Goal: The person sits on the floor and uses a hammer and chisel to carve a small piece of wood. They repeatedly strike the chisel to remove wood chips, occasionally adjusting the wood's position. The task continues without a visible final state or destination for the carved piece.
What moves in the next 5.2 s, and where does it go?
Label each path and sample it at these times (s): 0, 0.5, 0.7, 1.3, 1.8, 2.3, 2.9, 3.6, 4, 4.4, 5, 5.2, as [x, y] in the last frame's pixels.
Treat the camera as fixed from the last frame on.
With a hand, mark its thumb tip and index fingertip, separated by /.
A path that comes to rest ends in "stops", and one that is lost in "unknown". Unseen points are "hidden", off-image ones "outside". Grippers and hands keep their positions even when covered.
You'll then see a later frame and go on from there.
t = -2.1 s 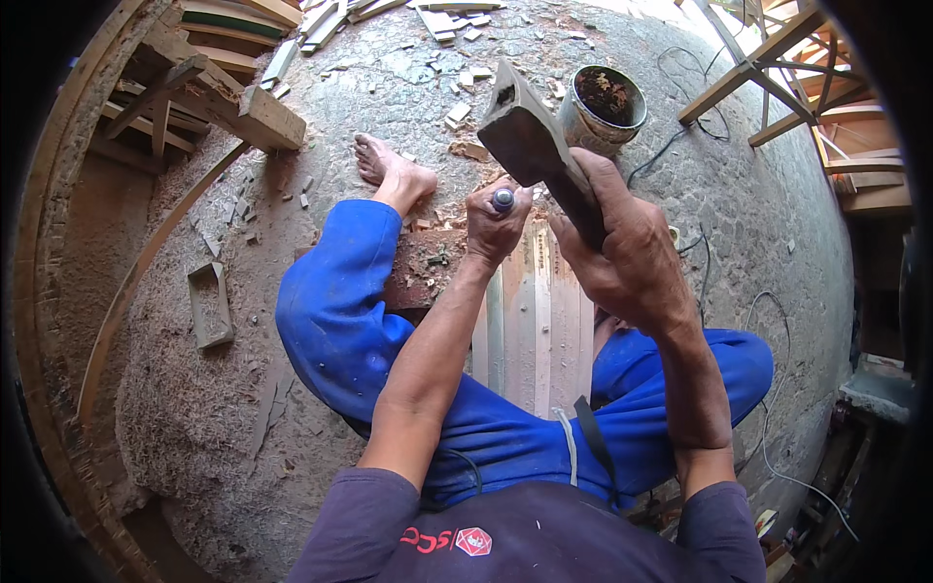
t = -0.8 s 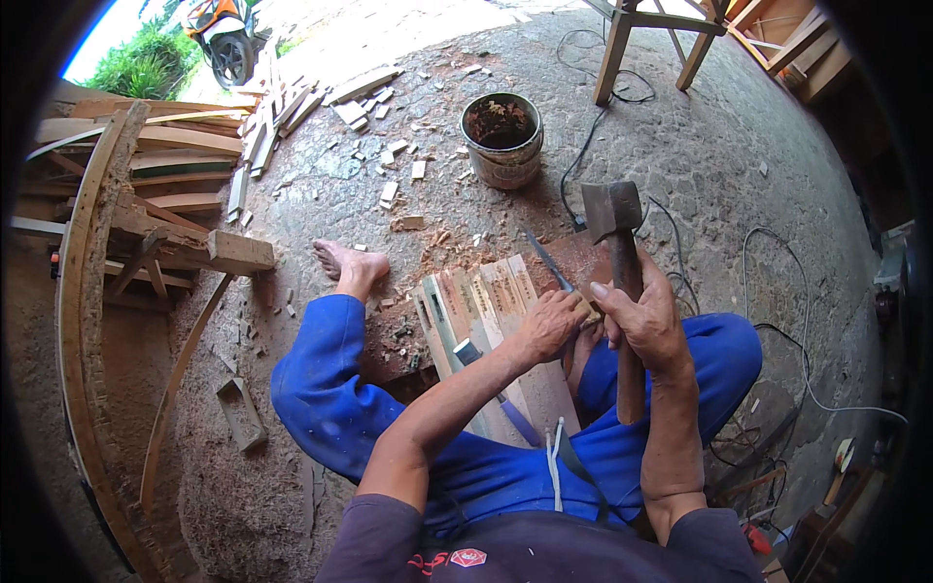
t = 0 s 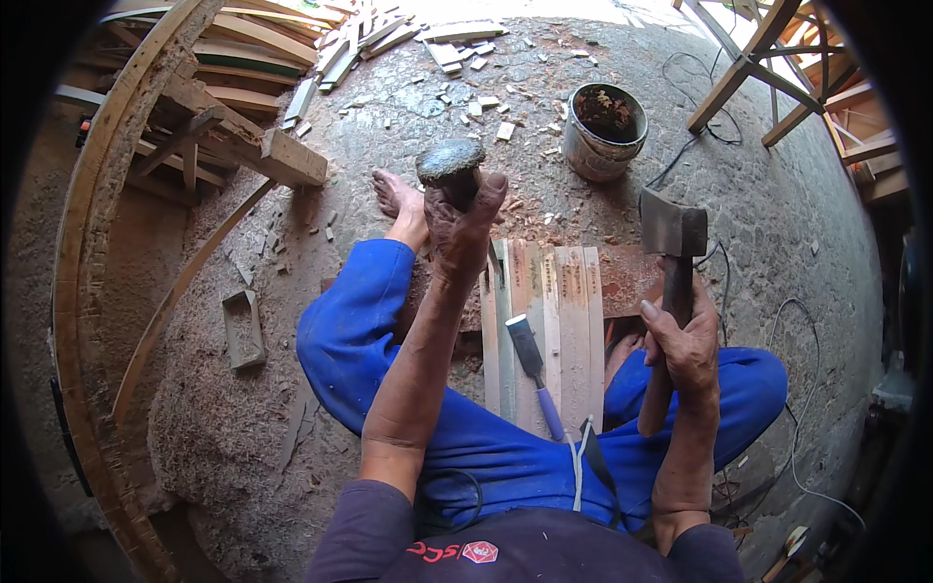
hatchet used as hammer: [675, 284] [619, 290] [620, 293] [556, 237] [838, 130] [585, 292] [595, 295] [515, 304] [513, 219] [503, 122] [514, 172] [529, 167]
narrow chisel with mushroomed wooden handle: [461, 192] [470, 238] [468, 237] [488, 247] [503, 250] [493, 220] [466, 232] [480, 214] [487, 205] [493, 196] [486, 195] [482, 198]
left hand: [498, 188]/[484, 165] [506, 219]/[494, 214] [498, 219]/[490, 219] [525, 240]/[514, 235] [534, 254]/[525, 241] [530, 212]/[516, 221] [501, 202]/[488, 213] [530, 264]/[519, 253] [520, 204]/[512, 198] [525, 181]/[520, 181] [510, 167]/[502, 156] [511, 155]/[510, 158]
right hand: [646, 304]/[657, 263] [590, 315]/[600, 267] [590, 318]/[605, 268] [554, 295]/[565, 209] [696, 140]/[747, 64] [572, 323]/[580, 271] [572, 321]/[582, 279] [550, 319]/[540, 299] [549, 247]/[547, 223] [540, 174]/[536, 143] [540, 194]/[532, 167] [558, 205]/[553, 174]

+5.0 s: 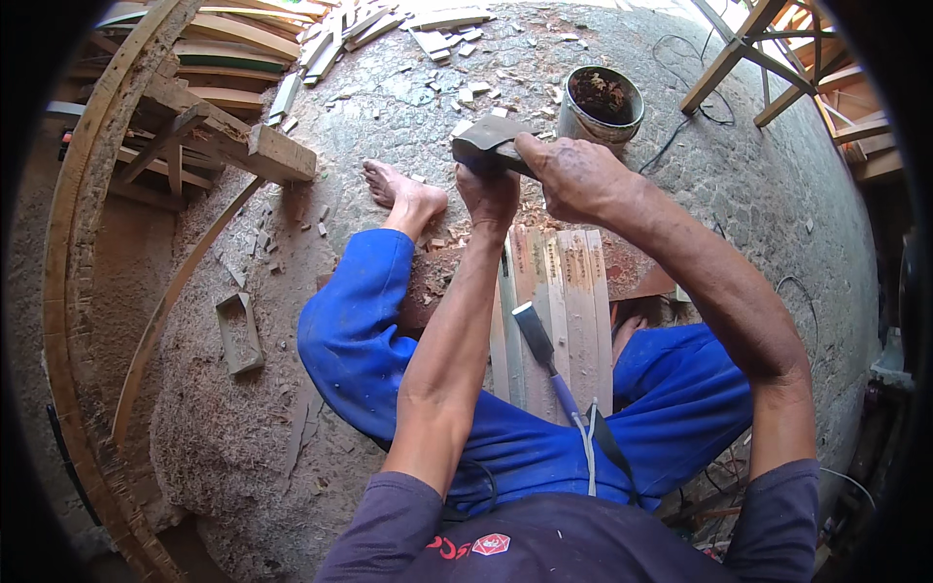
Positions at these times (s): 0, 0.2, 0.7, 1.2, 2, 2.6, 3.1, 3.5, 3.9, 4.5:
hatchet used as hammer: [518, 157] [535, 152] [523, 163] [523, 149] [588, 270] stops
narrow chisel with mushroomed wooden handle: [487, 182] [481, 186] [488, 193] [490, 183] [486, 184] [479, 183] [473, 188] [481, 182] [479, 181] [469, 174]
left hand: [510, 153]/[502, 143] [510, 141]/[508, 144] [510, 153]/[504, 151] [507, 156]/[506, 155] [494, 153]/[463, 149] [487, 152]/[474, 149] [486, 155]/[477, 158] [492, 147]/[491, 156] [496, 148]/[493, 155] [489, 167]/[481, 170]
right hand: [544, 179]/[536, 152] [566, 190]/[560, 159] [561, 187]/[546, 157] [563, 165]/[547, 145] [567, 279]/[575, 255] [570, 274]/[576, 265] [574, 273]/[579, 264] [575, 275]/[582, 263] [574, 276]/[580, 264] [573, 280]/[578, 270]

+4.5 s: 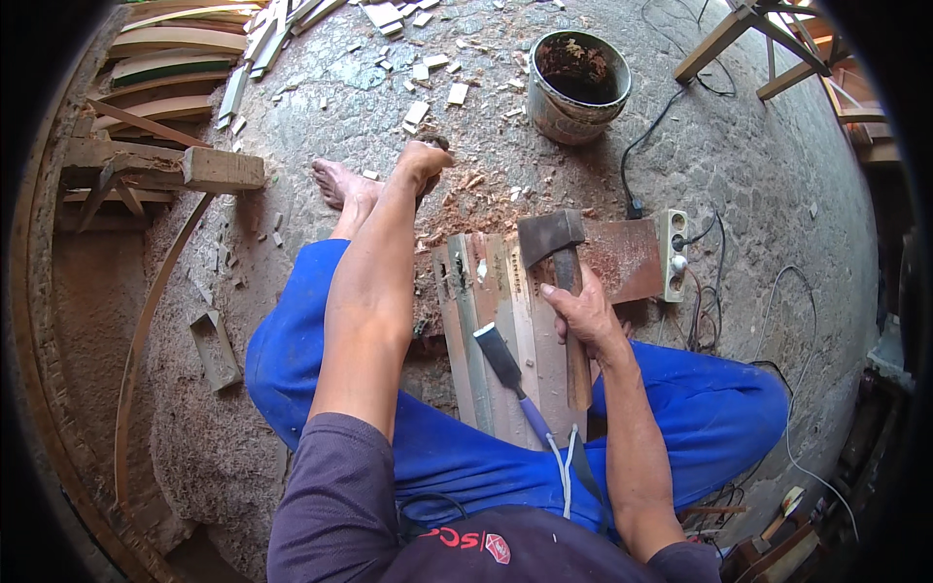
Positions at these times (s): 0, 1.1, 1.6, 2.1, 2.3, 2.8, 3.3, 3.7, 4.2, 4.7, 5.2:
hatchet used as hammer: [566, 280] [572, 226] [591, 295] [573, 313] [578, 313] [576, 313] [576, 312] [579, 315] [616, 315] [577, 398] hidden
narrow chisel with mushroomed wooden handle: [429, 163] [335, 217] [403, 208] [455, 230] [415, 225] [470, 246] [464, 239] [443, 242] [458, 255] [470, 259] [472, 256]
left hand: [451, 152]/[442, 157] [369, 170]/[365, 187] [459, 168]/[435, 181] [504, 203]/[476, 207] [470, 186]/[436, 188] [527, 226]/[498, 229] [519, 221]/[494, 223] [487, 211]/[472, 229] [510, 236]/[482, 238] [521, 246]/[499, 235] [524, 243]/[502, 242]
right hand: [544, 294]/[552, 277] [546, 233]/[558, 206] [566, 309]/[574, 281] [550, 322]/[560, 299] [553, 320]/[564, 302] [551, 317]/[563, 300] [551, 318]/[562, 298] [555, 312]/[567, 300] [573, 359]/[595, 281] [560, 419]/[613, 410] [699, 476]/[862, 396]

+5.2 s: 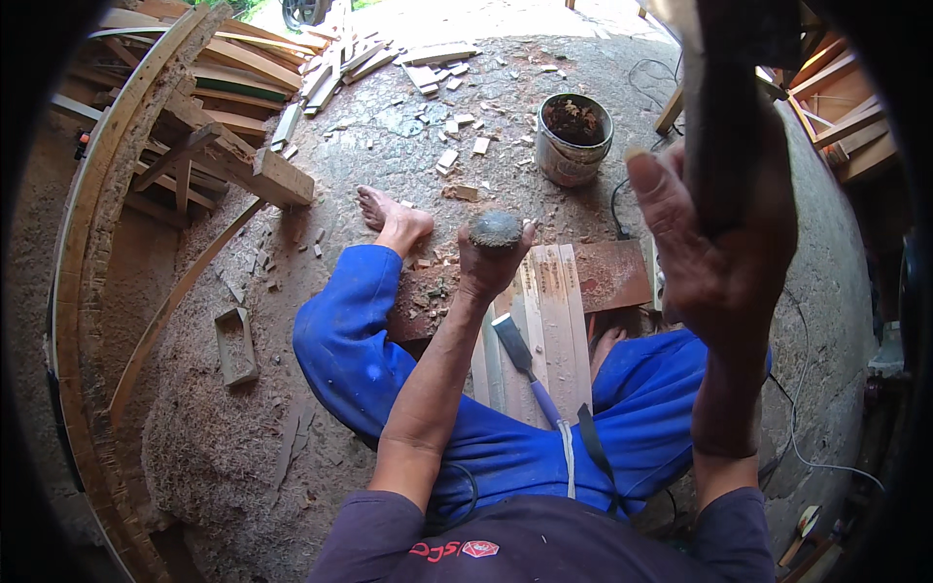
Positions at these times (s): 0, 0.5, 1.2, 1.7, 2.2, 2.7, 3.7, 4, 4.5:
hatchet used as hammer: [722, 102] [588, 270] [606, 272] [605, 275] [579, 230] [517, 192] [639, 228] [620, 230] [613, 234]
narrow chisel with mushroomed wooden handle: [496, 239] [467, 242] [488, 212] [485, 213] [486, 215] [484, 223] [515, 198] [486, 209] [488, 208]
left hand: [534, 227]/[518, 230] [508, 225]/[495, 236] [528, 197]/[509, 205] [520, 196]/[505, 208] [519, 199]/[502, 205] [521, 184]/[512, 179] [556, 187]/[535, 196] [525, 188]/[512, 202] [527, 191]/[511, 201]
right hand: [634, 179]/[663, 107] [583, 305]/[587, 248] [586, 297]/[595, 251] [587, 300]/[594, 254] [582, 268]/[579, 210] [554, 222]/[534, 166] [614, 262]/[625, 211] [602, 266]/[611, 216] [595, 267]/[602, 216]

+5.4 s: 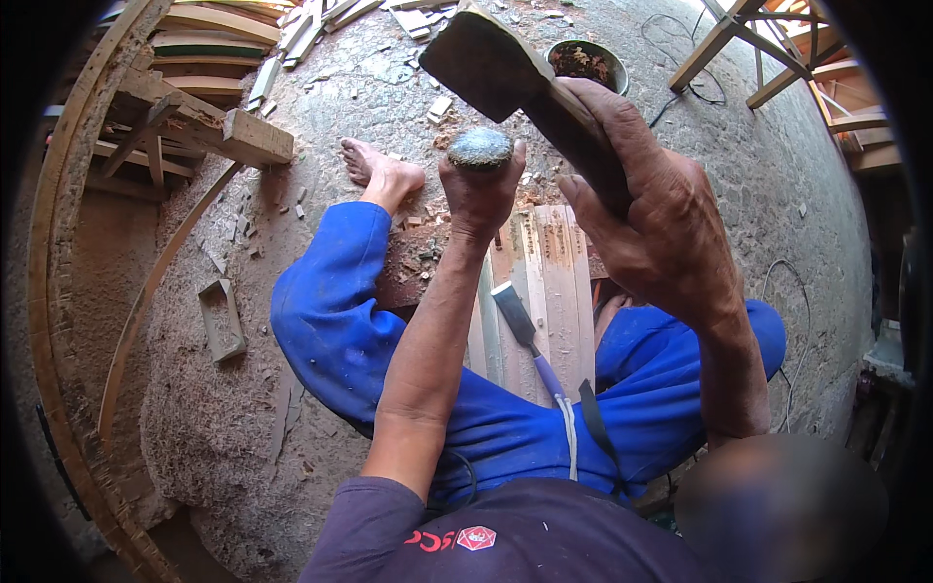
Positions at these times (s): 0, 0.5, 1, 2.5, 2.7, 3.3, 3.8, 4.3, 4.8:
hatchet used as hammer: [547, 114] [530, 42] [510, 112] [578, 251] [557, 290] [577, 262] [576, 261] [639, 156] [771, 124]
narrow chisel with mushroomed wooden handle: [483, 168] [477, 152] [472, 155] [484, 216] [423, 126] [474, 196] [491, 186] [496, 194] [492, 199]
left hand: [523, 154]/[510, 143] [516, 133]/[506, 137] [510, 133]/[502, 129] [546, 200]/[516, 202] [503, 102]/[472, 130] [520, 177]/[496, 181] [530, 168]/[512, 183] [534, 181]/[515, 176] [528, 197]/[511, 192]
right hand: [576, 184]/[561, 91] [577, 122]/[559, 28] [561, 158]/[536, 88] [596, 283]/[583, 238] [585, 305]/[559, 275] [566, 279]/[565, 248] [560, 277]/[561, 254] [600, 242]/[629, 144] [698, 248]/[736, 145]

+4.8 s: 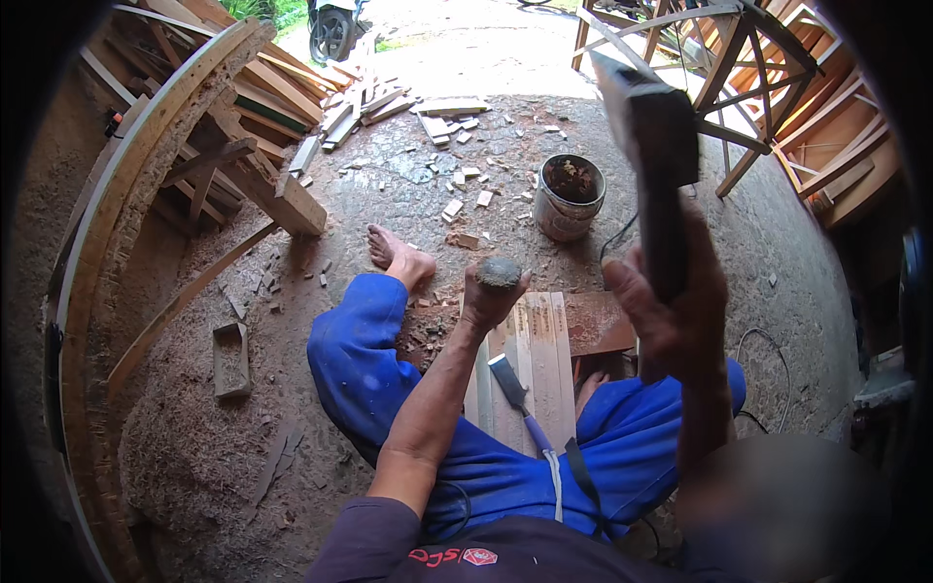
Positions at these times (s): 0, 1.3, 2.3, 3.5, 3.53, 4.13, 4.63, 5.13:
hatchet used as hammer: [659, 189] [564, 357] [565, 354] [522, 248] [526, 233] [524, 238] [525, 242] [537, 138]
narrow chisel with mushroomed wooden handle: [499, 280] [500, 247] [491, 255] [491, 275] [495, 267] [499, 271] [500, 273] [494, 244]
left hand: [527, 280]/[514, 275] [540, 238]/[516, 238] [521, 238]/[511, 245] [521, 235]/[515, 230] [522, 231]/[517, 227] [526, 233]/[516, 220] [535, 248]/[519, 226] [525, 230]/[514, 236]
right hand: [621, 269]/[641, 208] [546, 370]/[550, 353] [546, 366]/[551, 352] [555, 278]/[537, 225] [553, 270]/[537, 215] [559, 268]/[539, 224] [565, 267]/[544, 236] [554, 178]/[547, 137]

